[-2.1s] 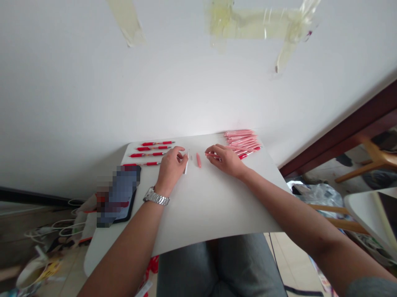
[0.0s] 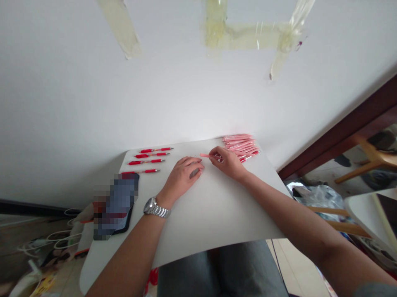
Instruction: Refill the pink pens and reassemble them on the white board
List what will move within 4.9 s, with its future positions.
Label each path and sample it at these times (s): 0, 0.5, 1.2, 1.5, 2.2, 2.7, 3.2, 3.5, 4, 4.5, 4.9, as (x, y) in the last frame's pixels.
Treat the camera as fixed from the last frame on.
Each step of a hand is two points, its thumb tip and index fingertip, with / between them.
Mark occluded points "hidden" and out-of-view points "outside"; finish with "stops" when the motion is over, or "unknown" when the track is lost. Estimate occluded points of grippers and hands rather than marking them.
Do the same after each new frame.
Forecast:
pink pen barrel: (208, 156) (209, 156) (206, 160) (206, 160) (205, 161) (204, 163) (203, 163) (205, 162) (205, 161) (206, 161) (208, 159)
left hand: (200, 170)/(205, 169) (193, 170)/(198, 168) (177, 164)/(174, 165) (177, 165)/(179, 163) (181, 163)/(182, 160) (189, 164)/(188, 159) (194, 167)/(196, 159) (195, 168)/(198, 163) (194, 168)/(197, 163) (188, 163)/(190, 160) (182, 163)/(183, 160)
right hand: (211, 157)/(211, 156) (212, 158)/(212, 157) (210, 162)/(209, 161) (210, 162)/(209, 161) (210, 164)/(208, 163) (209, 164)/(207, 163) (209, 164)/(207, 163) (209, 163)/(208, 162) stops

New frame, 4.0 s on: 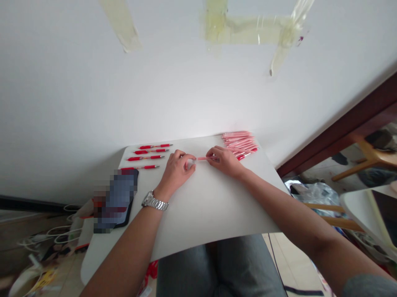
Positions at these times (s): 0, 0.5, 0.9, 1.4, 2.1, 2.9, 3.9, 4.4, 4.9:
left hand: (193, 165)/(196, 161) (188, 160)/(189, 157) (181, 160)/(182, 157) (185, 158)/(187, 154) (191, 162)/(193, 157) (194, 163)/(193, 163) (192, 163)/(194, 159) (188, 158)/(189, 156) (179, 153)/(180, 154)

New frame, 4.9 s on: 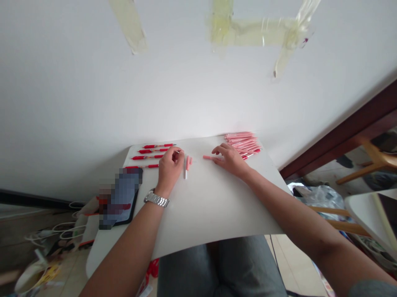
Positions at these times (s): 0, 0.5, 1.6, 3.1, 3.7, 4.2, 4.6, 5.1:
pink pen barrel: (211, 158) (211, 162) (210, 162) (208, 155) (206, 157) (206, 156) (207, 155) (213, 150)
left hand: (182, 153)/(183, 154) (178, 151)/(179, 153) (191, 161)/(193, 160) (193, 156)/(195, 159) (197, 159)/(199, 157) (195, 158)/(198, 156) (187, 155)/(190, 153) (191, 159)/(192, 160)

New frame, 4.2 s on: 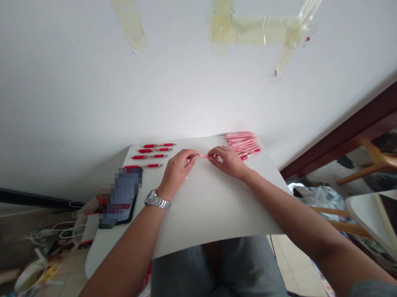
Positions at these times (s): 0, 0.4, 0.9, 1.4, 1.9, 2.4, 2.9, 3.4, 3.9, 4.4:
pink pen barrel: (207, 156) (208, 154) (213, 149) (213, 149) (212, 149) (211, 149) (211, 151) (209, 155) stops
small metal pen spring: hidden hidden hidden hidden (198, 161) (197, 156) (195, 152) (196, 151) (199, 154) hidden
left hand: (195, 158)/(198, 155) (188, 155)/(190, 152) (191, 159)/(192, 159) (191, 159)/(193, 160) (197, 161)/(194, 162) (194, 158)/(195, 159) (192, 153)/(193, 152) (192, 152)/(192, 152) (197, 155)/(195, 154) (199, 157)/(199, 156)
right hand: (210, 159)/(209, 158) (211, 157)/(211, 156) (212, 152)/(214, 151) (212, 153)/(213, 150) (211, 153)/(212, 151) (211, 154)/(212, 151) (211, 156)/(211, 151) (211, 158)/(208, 156) stops

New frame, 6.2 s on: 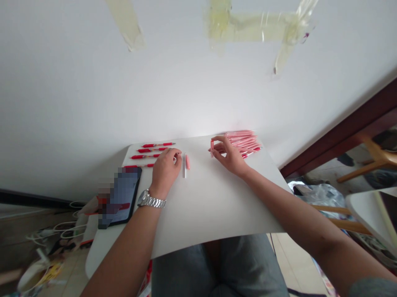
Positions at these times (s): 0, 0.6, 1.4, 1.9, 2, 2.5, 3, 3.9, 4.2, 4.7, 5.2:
left hand: (179, 155)/(182, 155) (182, 157)/(185, 156) (183, 156)/(185, 156) (182, 157)/(182, 158) (182, 156)/(181, 159) (183, 157)/(181, 160) (187, 159)/(182, 166) (185, 158)/(182, 163) (185, 158)/(182, 163) (189, 161)/(182, 168) (187, 163)/(182, 169)
right hand: (212, 152)/(212, 142) (216, 148)/(216, 140) (212, 151)/(215, 146) (214, 148)/(218, 145) (216, 147)/(221, 143) (213, 149)/(217, 147) (215, 147)/(219, 144) (215, 147)/(217, 144) (218, 144)/(221, 141) stops

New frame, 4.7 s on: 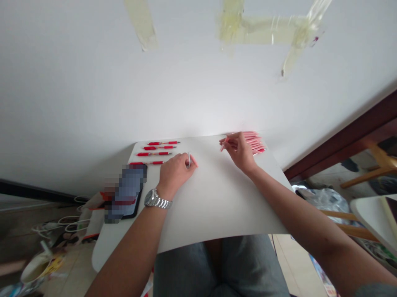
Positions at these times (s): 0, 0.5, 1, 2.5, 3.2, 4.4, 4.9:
pink pen barrel: (224, 144) (224, 147) (221, 147) (213, 158) (215, 157) (215, 152) (221, 150)
white pen refill: (189, 161) (189, 158) (190, 151) (197, 151) (199, 151) (188, 146) (190, 147)
left hand: (193, 160)/(187, 166) (191, 161)/(186, 167) (192, 157)/(188, 159) (201, 154)/(200, 150) (199, 151)/(198, 151) (189, 146)/(188, 146) (189, 146)/(189, 148)
right hand: (224, 144)/(228, 142) (222, 145)/(226, 142) (221, 147)/(220, 144) (211, 161)/(208, 158) (212, 159)/(211, 156) (214, 153)/(215, 152) (218, 147)/(221, 146)

